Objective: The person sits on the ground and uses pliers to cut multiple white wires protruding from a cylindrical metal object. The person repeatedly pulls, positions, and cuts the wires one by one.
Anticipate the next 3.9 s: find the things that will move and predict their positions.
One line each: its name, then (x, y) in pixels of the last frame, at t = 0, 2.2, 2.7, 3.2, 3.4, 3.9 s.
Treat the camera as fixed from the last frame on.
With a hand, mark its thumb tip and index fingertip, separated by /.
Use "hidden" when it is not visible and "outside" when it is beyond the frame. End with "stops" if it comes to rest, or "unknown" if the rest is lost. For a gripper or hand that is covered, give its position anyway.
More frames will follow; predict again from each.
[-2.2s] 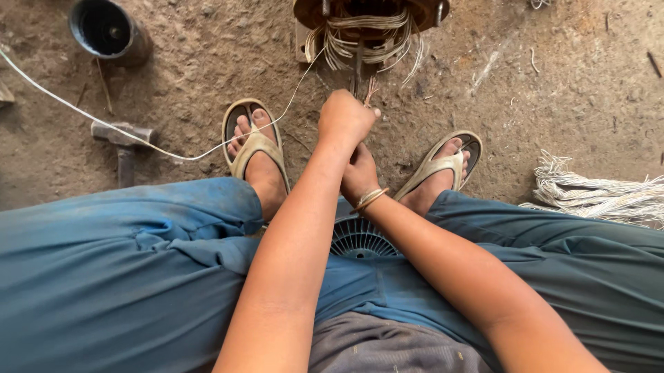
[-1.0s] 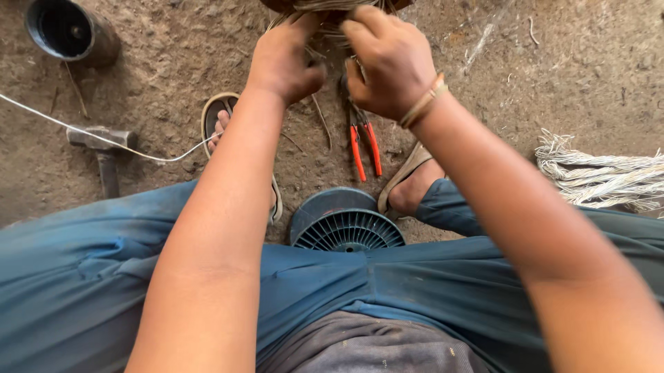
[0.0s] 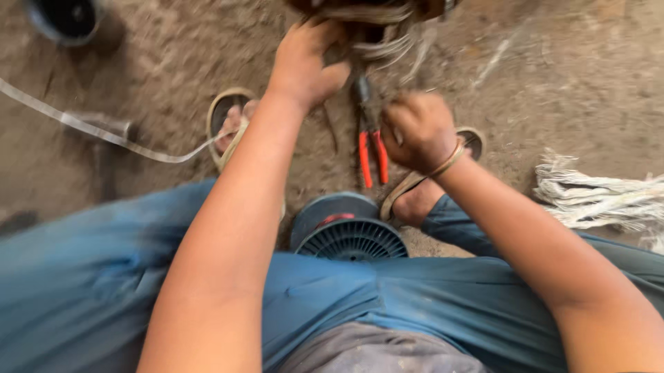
bundle of white motor winding wires: (368, 26) hidden (387, 21) (379, 11) (376, 7) outside
right hand: (388, 115)/(388, 107) (364, 50)/(365, 35) (348, 25)/(361, 20) (365, 35)/(366, 33) (360, 15)/(357, 18) (378, 61)/(385, 55)

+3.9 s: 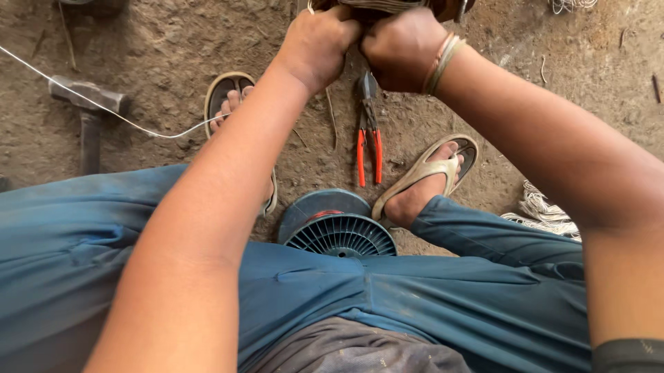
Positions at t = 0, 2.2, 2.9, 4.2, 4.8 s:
bundle of white motor winding wires: (379, 5) (378, 42) (344, 35) (375, 46) (388, 22)
left hand: (340, 47)/(348, 43) (362, 23)/(359, 17) (337, 26)/(334, 26) (349, 61)/(343, 43) (342, 37)/(351, 16)
right hand: (384, 65)/(392, 60) (576, 75)/(588, 77) (440, 157)/(434, 146) (361, 165)/(344, 139) (366, 164)/(356, 141)

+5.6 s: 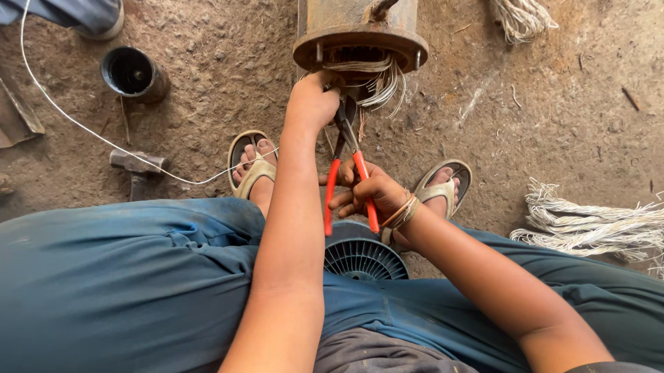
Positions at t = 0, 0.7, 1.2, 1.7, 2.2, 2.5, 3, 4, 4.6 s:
red-handled cutting pliers: (348, 155) (353, 132) (350, 133) (352, 136) (358, 171) (377, 161) (377, 161) (365, 155) (366, 153)
bundle of white motor winding wires: (368, 78) (367, 77) (367, 77) (366, 75) (365, 76) (369, 76) (359, 63) (359, 68) (347, 59)
left hand: (336, 87)/(339, 75) (337, 92)/(339, 75) (339, 94)/(339, 80) (337, 91)/(338, 73) (339, 95)/(337, 80) (353, 89)/(342, 82) (407, 84)/(363, 67) (344, 56)/(344, 67) (324, 58)/(326, 52)
right hand: (358, 197)/(349, 179) (344, 164)/(347, 153) (345, 159)/(353, 138) (344, 161)/(346, 145) (362, 189)/(364, 178) (395, 149)/(405, 131) (442, 99)/(446, 85) (367, 186)/(372, 162) (373, 179)/(373, 163)

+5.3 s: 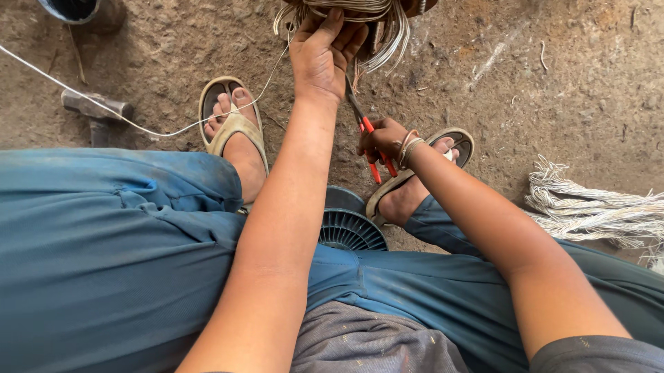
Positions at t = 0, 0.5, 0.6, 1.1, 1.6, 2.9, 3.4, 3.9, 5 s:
red-handled cutting pliers: (364, 124) (369, 141) (370, 139) (360, 114) (349, 106) hidden (356, 61) (364, 113) (364, 126)
bundle of white motor winding wires: (361, 16) (363, 23) (362, 22) (369, 31) (374, 36) (363, 45) (363, 45) (366, 28) (369, 28)
left hand: (334, 14)/(335, 6) (329, 9)/(334, 4) (329, 12)/(333, 4) (338, 21)/(336, 13) (344, 29)/(345, 22) (393, 101)/(369, 105) (373, 73)/(352, 78) (351, 52)/(342, 25) (332, 15)/(333, 24)
right hand: (364, 148)/(362, 148) (375, 174)/(364, 163) (378, 182)/(369, 172) (360, 151)/(353, 141) (347, 129)/(350, 121) (357, 136)/(360, 135) (343, 134)/(348, 127) (358, 149)/(356, 142) (365, 150)/(367, 151)

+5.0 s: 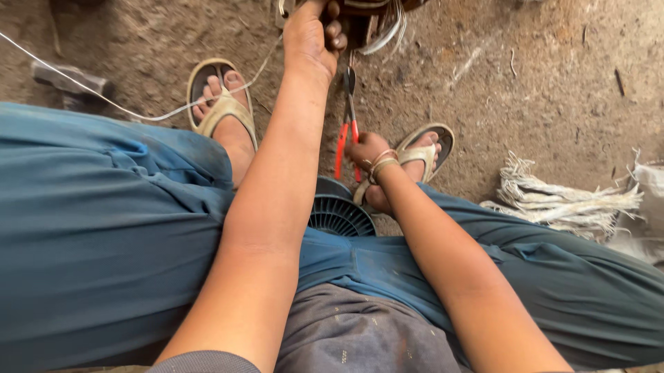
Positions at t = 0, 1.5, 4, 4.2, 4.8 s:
red-handled cutting pliers: (350, 120) (352, 121) (356, 100) (364, 85) (353, 82)
bundle of white motor winding wires: (365, 12) (366, 7) (384, 37) (381, 33) (381, 33)
left hand: outside/(325, 3) (342, 15)/(334, 1) (330, 33)/(338, 18) (322, 82)/(320, 61) (351, 91)/(353, 91)
right hand: (348, 145)/(351, 147) (363, 39)/(365, 0) (348, 134)/(342, 107) (352, 123)/(349, 112) (345, 113)/(343, 110)

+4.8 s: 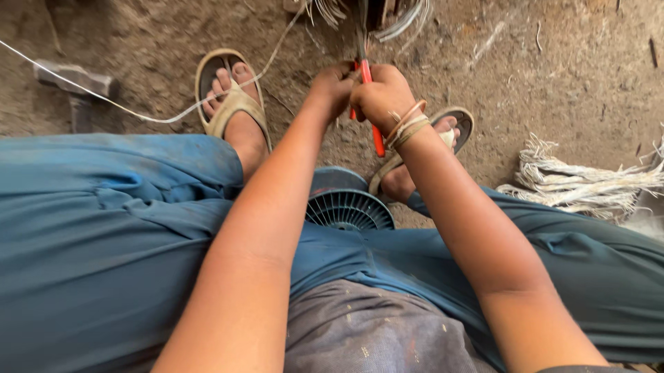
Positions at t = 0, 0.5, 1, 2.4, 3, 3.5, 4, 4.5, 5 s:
red-handled cutting pliers: (364, 68) (363, 72) (369, 54) (376, 98) (385, 92) (391, 111) (391, 96) (388, 102) (423, 77)
bundle of white motor winding wires: (392, 15) (392, 15) (392, 15) (404, 20) (402, 13) outside (385, 2) (378, 6) outside
left hand: (362, 77)/(364, 76) (361, 79)/(362, 80) (364, 36)/(384, 67) (372, 29)/(371, 7) outside (429, 31)/(433, 20) outside outside/(353, 3) outside/(359, 10)
right hand: (356, 102)/(354, 99) (357, 99)/(357, 98) (360, 72)/(364, 70) (365, 133)/(359, 125) (368, 132)/(365, 121) (384, 93)/(379, 108) (380, 102)/(376, 125) (373, 108)/(377, 130) (404, 119)/(394, 96)

